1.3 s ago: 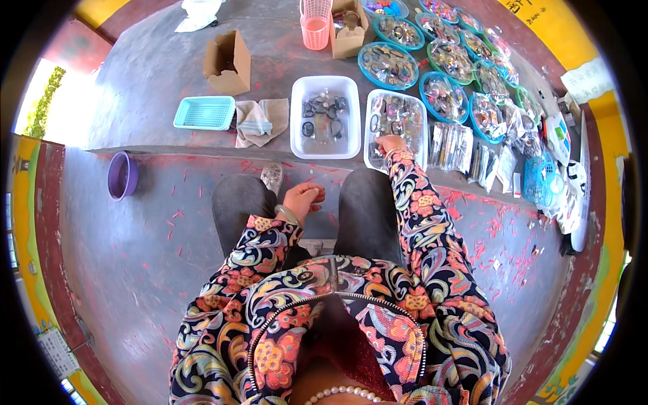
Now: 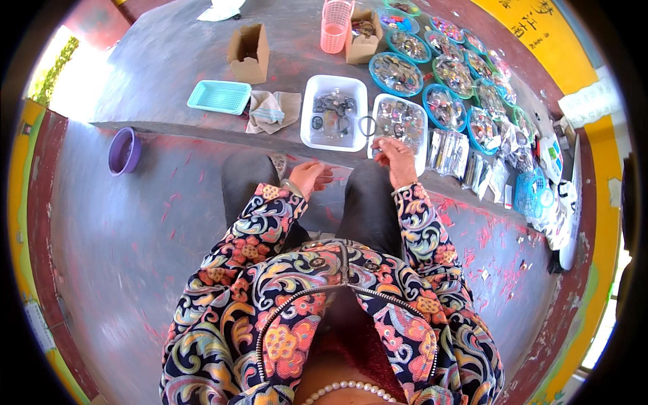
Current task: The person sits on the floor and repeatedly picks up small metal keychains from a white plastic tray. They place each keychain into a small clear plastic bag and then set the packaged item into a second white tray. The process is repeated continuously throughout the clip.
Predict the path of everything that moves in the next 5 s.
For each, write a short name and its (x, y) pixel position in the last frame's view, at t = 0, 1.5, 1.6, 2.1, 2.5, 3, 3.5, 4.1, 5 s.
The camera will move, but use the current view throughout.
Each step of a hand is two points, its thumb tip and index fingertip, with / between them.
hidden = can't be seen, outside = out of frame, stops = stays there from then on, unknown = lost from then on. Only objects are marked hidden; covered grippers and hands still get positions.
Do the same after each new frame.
black ring in clear plastic bag: (369, 128) (334, 169) (334, 169) (340, 177) (343, 181) (349, 185) (352, 182) (355, 188) (355, 187)
left hand: (323, 164)/(327, 167) (322, 162)/(333, 167) (323, 163)/(335, 168) (332, 172)/(342, 177) (336, 178)/(344, 182) (341, 184)/(346, 190) (343, 193)/(350, 192) (348, 197)/(350, 198) (348, 190)/(350, 194)
right hand: (383, 142)/(376, 143) (345, 172)/(344, 174) (346, 170)/(344, 172) (350, 170)/(348, 173) (349, 173)/(348, 176) (355, 170)/(353, 172) (361, 168)/(359, 170) (360, 173)/(358, 175) (362, 177)/(360, 176)

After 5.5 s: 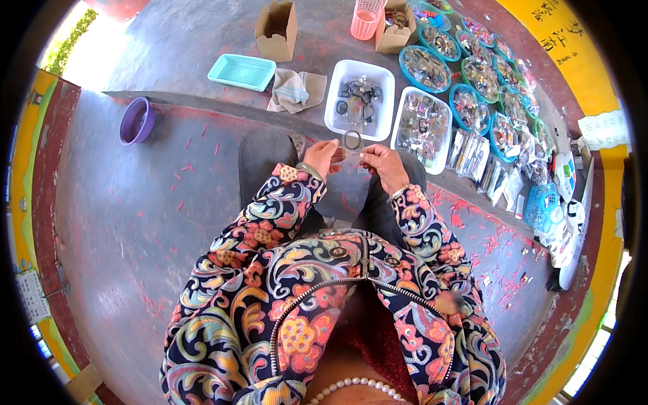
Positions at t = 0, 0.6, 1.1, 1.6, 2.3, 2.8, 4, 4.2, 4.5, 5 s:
black ring in clear plastic bag: (351, 143) (369, 116) stops
dark loop with pearl charm in clear bag: hidden hidden hidden hidden (420, 147) (408, 134) (352, 154) (356, 159) (354, 153) (353, 151)
left hand: (337, 142)/(340, 145) (347, 149)/(351, 151) (347, 153)/(353, 156) (348, 157)/(352, 160) (345, 158)/(349, 161) (347, 148)/(352, 151) (343, 143)/(347, 144) (350, 150)/(351, 153) (355, 163)/(354, 163) (349, 159)/(352, 157)
right hand: (363, 155)/(362, 156) (397, 131)/(396, 135) (442, 159)/(438, 159) (421, 152)/(427, 150) (420, 150)/(427, 149) (411, 140)/(411, 129) (369, 144)/(362, 148) (362, 148)/(358, 153) stops

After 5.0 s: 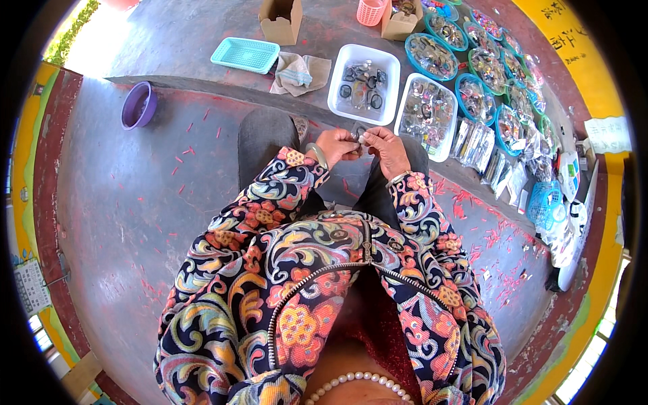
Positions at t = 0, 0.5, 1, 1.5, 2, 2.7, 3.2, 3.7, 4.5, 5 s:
left hand: (356, 144)/(360, 142) (358, 145)/(358, 141) (361, 147)/(360, 146) (357, 140)/(358, 139) (349, 129)/(349, 131) (353, 134)/(354, 132) (354, 142)/(357, 137) (352, 138)/(354, 135) (352, 140)/(350, 136) (349, 132)/(351, 130)
right hand: (368, 135)/(366, 135) (368, 136)/(365, 136) (365, 139)/(363, 139) (369, 133)/(369, 133) (356, 152)/(353, 149) (363, 140)/(363, 142) (364, 133)/(362, 135) (360, 137)/(360, 138) (362, 142)/(364, 138) (371, 129)/(366, 130)

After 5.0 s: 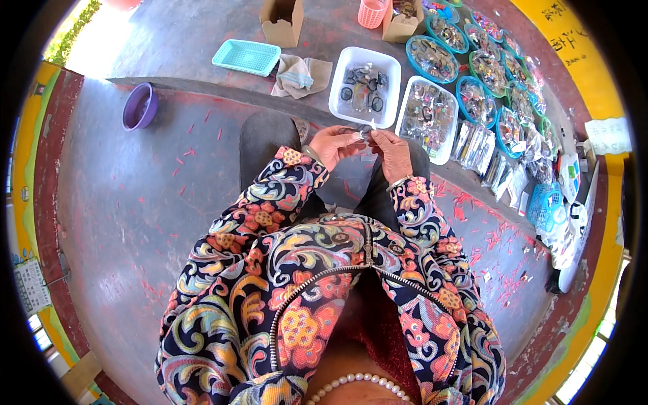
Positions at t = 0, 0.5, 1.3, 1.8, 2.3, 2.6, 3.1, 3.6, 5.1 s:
dark loop with pearl charm in clear bag: (363, 136) (362, 137) (362, 143) (362, 137) (357, 131) (363, 106) (360, 94) stops
left hand: (354, 136)/(355, 134) (360, 149)/(359, 147) (356, 137)/(359, 140) (353, 133)/(356, 137) (346, 133)/(350, 137) (349, 136)/(354, 140) (353, 138)/(358, 142) (350, 141)/(353, 148) (349, 146)/(350, 155)
right hand: (375, 133)/(370, 134) (379, 130)/(378, 134) (378, 131)/(373, 133) (374, 133)/(370, 137) (362, 142)/(360, 146) (369, 115)/(366, 121) (381, 110)/(376, 113) (442, 172)/(438, 172) (403, 135)/(405, 139)

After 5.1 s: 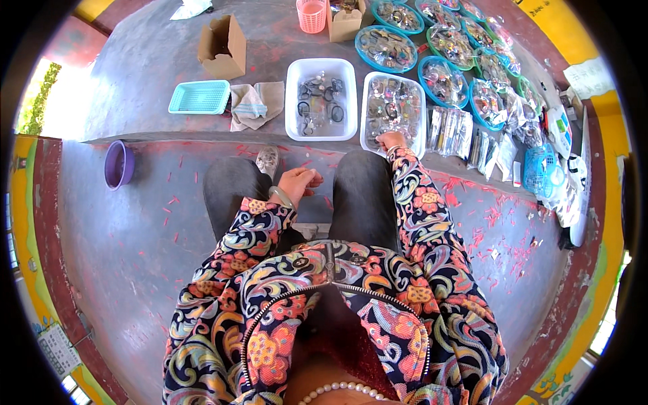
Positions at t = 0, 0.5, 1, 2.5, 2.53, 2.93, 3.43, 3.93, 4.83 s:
gray ring with bead in clear bag: (383, 137) (349, 113) (312, 142) (320, 157) (320, 157) (321, 153) (327, 166) (334, 163) (325, 155)
left hand: (315, 170)/(319, 177) (308, 159)/(315, 165) (312, 157)/(315, 157) (323, 173)/(325, 166) (323, 174)/(326, 166) (322, 173)/(325, 169) (323, 180)/(323, 180) (327, 179)/(329, 178) (318, 167)/(317, 160)
right hand: (376, 137)/(379, 141) (361, 132)/(360, 132) (324, 164)/(325, 163) (328, 160)/(330, 163) (328, 159)/(330, 163) (330, 158)/(332, 160) (332, 155)/(328, 152) (343, 144)/(339, 144) (344, 140)/(338, 137)

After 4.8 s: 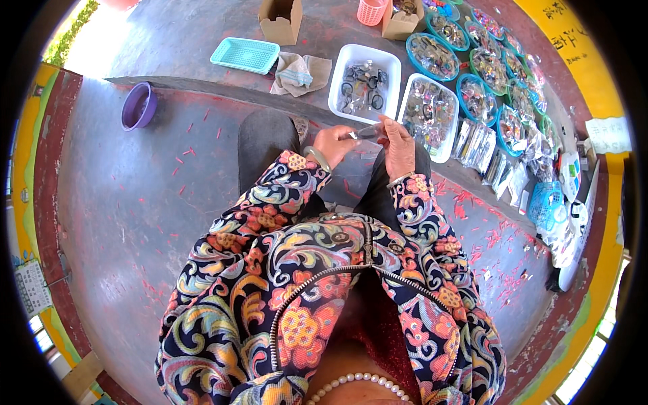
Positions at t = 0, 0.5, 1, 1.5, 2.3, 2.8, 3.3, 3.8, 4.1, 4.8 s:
gray ring with bead in clear bag: (368, 133) (367, 125) (362, 132) (358, 134) (361, 146) (360, 145) (350, 139) (354, 121) (360, 85) (365, 94)
left hand: (358, 142)/(357, 136) (352, 129)/(351, 116) (348, 126)/(353, 124) (343, 126)/(349, 125) (353, 132)/(357, 133) (353, 129)/(357, 132) (342, 124)/(347, 129) (334, 123)/(337, 121) (344, 131)/(350, 132) (347, 134)/(352, 138)
right hand: (391, 122)/(383, 119) (380, 129)/(378, 122) (366, 136)/(366, 137) (362, 137)/(362, 141) (372, 130)/(369, 130) (371, 130)/(367, 130) (360, 137)/(358, 139) (368, 127)/(367, 131) (371, 88)/(369, 93) (441, 128)/(435, 126)

